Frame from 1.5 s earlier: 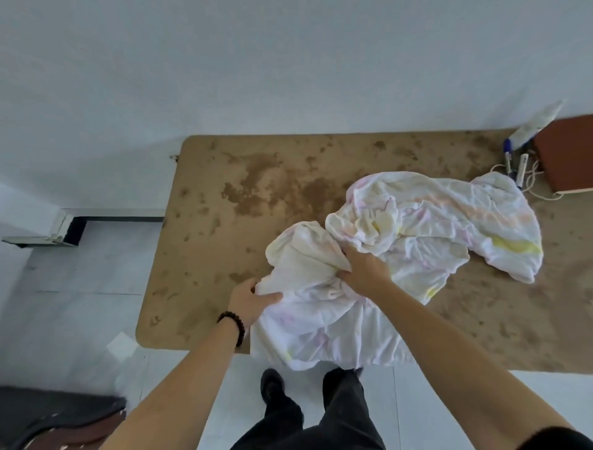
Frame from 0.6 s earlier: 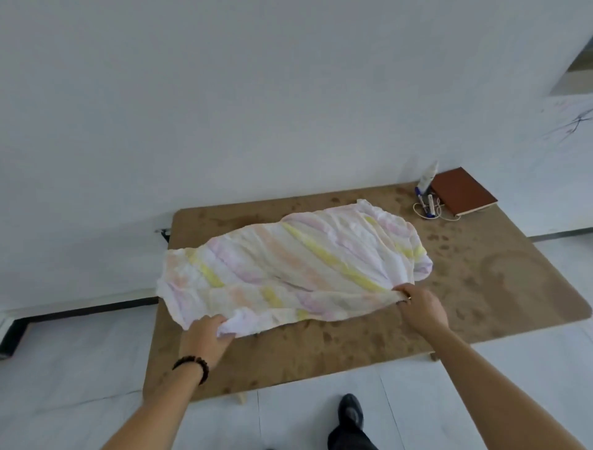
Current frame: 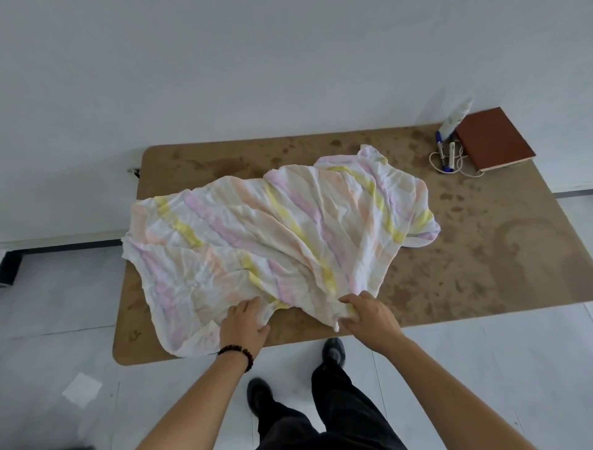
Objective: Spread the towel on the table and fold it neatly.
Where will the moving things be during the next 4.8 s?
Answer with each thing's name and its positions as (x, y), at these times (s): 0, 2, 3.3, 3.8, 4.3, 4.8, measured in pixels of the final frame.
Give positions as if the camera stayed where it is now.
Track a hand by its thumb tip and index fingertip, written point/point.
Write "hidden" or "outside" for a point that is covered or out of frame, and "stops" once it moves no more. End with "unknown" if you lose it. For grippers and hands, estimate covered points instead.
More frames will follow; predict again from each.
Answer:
white towel with pastel stripes: (278, 241) (254, 221) (223, 114) (247, 242) (253, 250) (255, 247)
left hand: (263, 319)/(258, 298) (138, 239)/(120, 242) outside (88, 338)/(96, 332) (81, 382)/(69, 382) (238, 298)/(225, 283)
right hand: (344, 318)/(341, 302) (442, 193)/(427, 195) (489, 55)/(494, 37) (356, 306)/(361, 291) (355, 355)/(357, 352) (395, 307)/(402, 307)

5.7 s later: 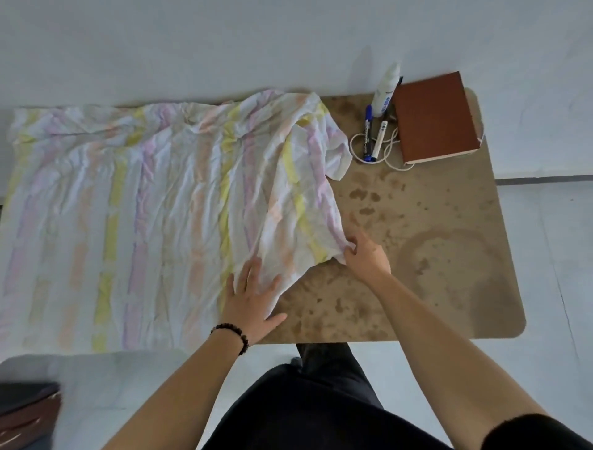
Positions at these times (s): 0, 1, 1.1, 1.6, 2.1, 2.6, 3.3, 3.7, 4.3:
white towel with pastel stripes: (162, 223) (174, 262) (178, 254) (197, 233) (217, 203) (189, 221) (159, 220) (141, 221) (167, 214)
left hand: (285, 310)/(279, 273) (279, 344)/(270, 313) (284, 338)/(273, 308) (300, 279)/(290, 266) (345, 153)/(321, 151) (254, 168)/(258, 175) (292, 167)/(290, 172) (172, 163)/(182, 163) (226, 147)/(230, 144)
right hand: (351, 247)/(350, 240) (387, 335)/(389, 306) (374, 327)/(371, 299) (398, 237)/(394, 240) (365, 188)/(366, 179) (333, 195)/(338, 194) (315, 242)/(318, 231) (313, 242)/(317, 238) (364, 241)/(366, 247)

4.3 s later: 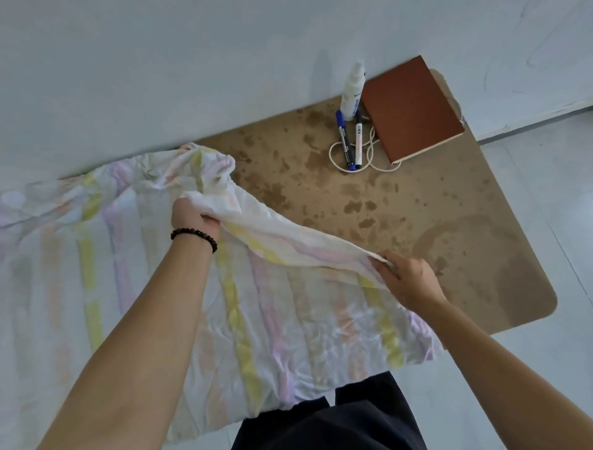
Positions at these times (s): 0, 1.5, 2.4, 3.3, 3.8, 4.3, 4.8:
white towel with pastel stripes: (153, 297) (177, 283) (178, 273) (203, 276) (212, 265) (238, 250) (250, 258)
left hand: (199, 198)/(203, 194) (211, 202)/(195, 196) (228, 287)/(196, 260) (287, 226)/(271, 202) (296, 206)/(277, 183) (304, 125)/(298, 131) (324, 119)/(300, 92)
right hand: (376, 260)/(379, 265) (287, 199)/(299, 190) (260, 281)/(265, 247) (330, 202)/(332, 185) (334, 160)/(338, 138) (388, 179)/(391, 178) (377, 218)/(392, 202)

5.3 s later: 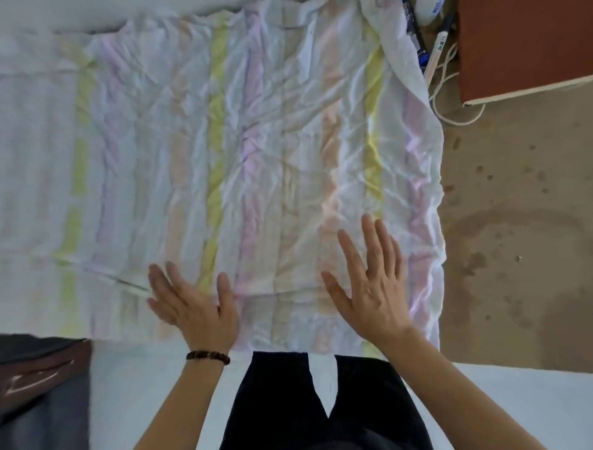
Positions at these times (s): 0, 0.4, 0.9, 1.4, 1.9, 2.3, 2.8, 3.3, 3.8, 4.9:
white towel with pastel stripes: (190, 186) (166, 219) (153, 237) (205, 240) (215, 236) (187, 244) (193, 225) (191, 220) (156, 266) (194, 256)
left hand: (221, 274)/(173, 262) (204, 332)/(160, 329) (204, 335)/(190, 334) (423, 363)/(394, 364) (454, 343)/(427, 339) (378, 420)/(377, 421) (425, 342)/(399, 339) (384, 373)/(381, 365) (315, 449)/outside (372, 423)/outside
right hand: (328, 266)/(347, 228) (294, 323)/(293, 282) (356, 331)/(358, 294) (450, 183)/(471, 175) (426, 193)/(433, 194) (409, 177)/(410, 182) (429, 145)/(433, 150) (424, 134)/(432, 135) (389, 1)/(393, 22) unknown

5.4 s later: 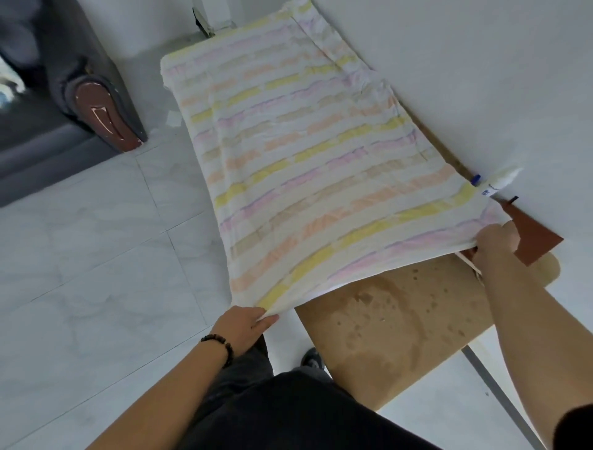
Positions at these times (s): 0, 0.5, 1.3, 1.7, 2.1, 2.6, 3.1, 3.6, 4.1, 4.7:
white towel with pastel stripes: (306, 158) (289, 122) (263, 103) (262, 103) (277, 108) (284, 91) (283, 92) (262, 90) (245, 103) (219, 105)
left hand: (277, 313)/(262, 324) (203, 215)/(199, 225) (189, 110)/(181, 123) (191, 112)/(183, 124) (277, 115)/(280, 104) (275, 120)/(276, 105) (275, 118)/(274, 100) (247, 115)/(257, 101) (201, 153)/(200, 149) (175, 135)/(188, 148)

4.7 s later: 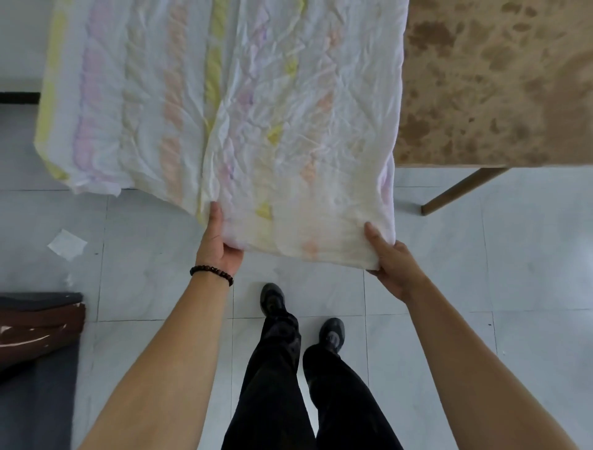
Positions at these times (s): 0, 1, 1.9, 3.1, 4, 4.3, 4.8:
white towel with pastel stripes: (227, 102) (133, 11) outside outside outside outside outside
left hand: (222, 204)/(240, 202) outside outside outside outside outside/(14, 15) outside
right hand: (365, 227)/(357, 235) (111, 165)/(128, 146) (42, 120)/(78, 92) (12, 37)/(50, 50) outside outside outside

